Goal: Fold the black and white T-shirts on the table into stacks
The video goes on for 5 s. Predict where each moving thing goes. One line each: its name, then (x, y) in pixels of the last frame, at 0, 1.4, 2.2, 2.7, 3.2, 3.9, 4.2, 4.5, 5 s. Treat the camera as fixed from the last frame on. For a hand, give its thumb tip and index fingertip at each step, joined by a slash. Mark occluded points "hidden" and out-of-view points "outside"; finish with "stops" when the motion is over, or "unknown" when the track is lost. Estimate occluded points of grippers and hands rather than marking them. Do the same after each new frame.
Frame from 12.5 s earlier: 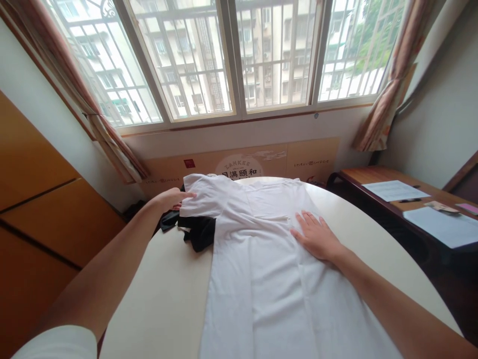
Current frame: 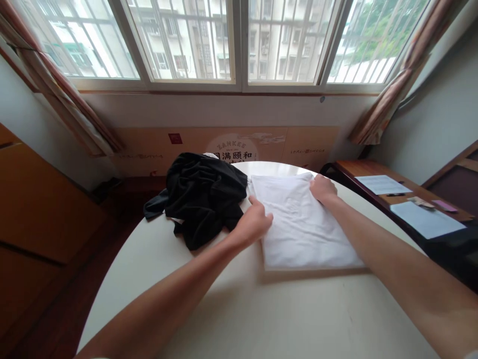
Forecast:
plain white T-shirt: (302, 223) (306, 237) (339, 230) (341, 228) (355, 230) stops
black T-shirt with pink lettering: (203, 197) (203, 197) (203, 197) (203, 197) (203, 197) (203, 197) (203, 197) (206, 203) (249, 225)
left hand: (271, 216)/(250, 196) (300, 298)/(282, 250) unknown
right hand: (312, 181)/(314, 182) (302, 199)/(304, 188) (303, 211)/(301, 199) (314, 215)/(315, 202) (314, 216)/(315, 202) (286, 234)/(291, 244) (276, 245)/(286, 255) (278, 244)/(291, 253) (286, 238)/(295, 204)

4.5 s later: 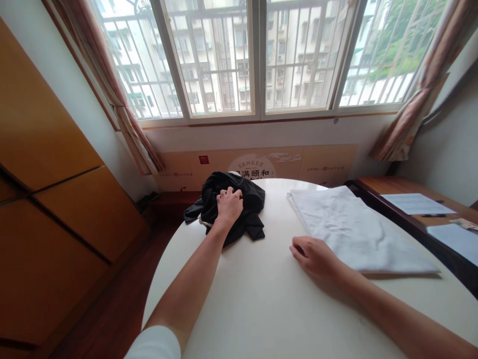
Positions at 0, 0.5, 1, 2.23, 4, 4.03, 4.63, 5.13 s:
black T-shirt with pink lettering: (233, 209) (266, 215) (298, 234) (297, 226) (305, 231) (305, 229) (285, 204) (288, 228)
left hand: (242, 200)/(241, 197) (287, 190)/(280, 200) (274, 184)/(256, 201) (229, 180)/(234, 180) (247, 222)/(243, 216) (244, 217)/(242, 211) (196, 156)/(189, 156) (220, 184)/(215, 183)
right hand: (292, 246)/(304, 254) (298, 238)/(305, 211) (331, 214)/(335, 223) unknown

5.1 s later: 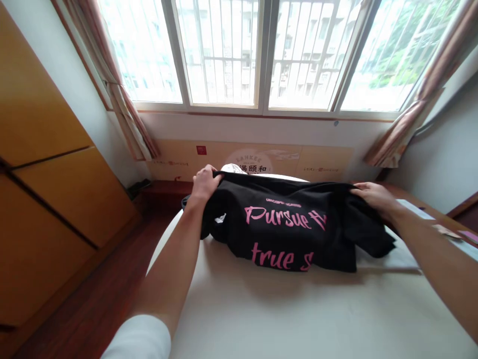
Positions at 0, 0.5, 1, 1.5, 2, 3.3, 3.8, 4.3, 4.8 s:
black T-shirt with pink lettering: (288, 221) (282, 225) (288, 214) (290, 215) (296, 241) (287, 240) (284, 244) (279, 249) (278, 251)
left hand: (222, 175)/(216, 173) (261, 249)/(260, 230) (252, 195)/(247, 189) (274, 223)/(270, 225) (257, 202)/(252, 213) (262, 216)/(261, 208) (246, 252)/(254, 226) (237, 240)/(238, 232) (231, 235)/(234, 234)
right hand: (350, 186)/(353, 189) (314, 252)/(305, 238) (342, 210)/(342, 207) (315, 229)/(307, 225) (358, 226)/(347, 233) (328, 231)/(324, 216) (325, 249)/(317, 220) (325, 230)/(317, 222) (324, 236)/(319, 221)

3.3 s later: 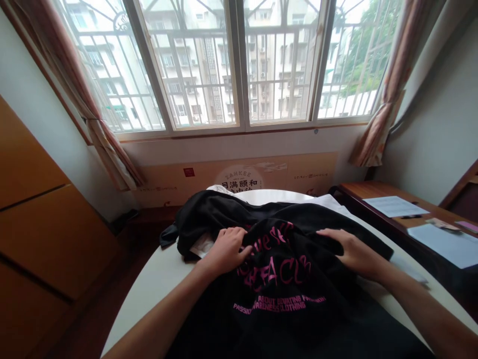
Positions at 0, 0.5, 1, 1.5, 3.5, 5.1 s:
black T-shirt with pink lettering: (280, 269) (276, 275) (271, 283) (271, 285) (272, 291) (275, 282)
left hand: (249, 245)/(248, 234) (233, 295)/(239, 259) (220, 281)/(222, 269) (213, 276)/(217, 272) unknown
right hand: (323, 252)/(317, 233) (323, 274)/(311, 239) (320, 252)/(311, 240) (320, 258)/(313, 239) (323, 267)/(315, 239) (350, 218)/(343, 212)

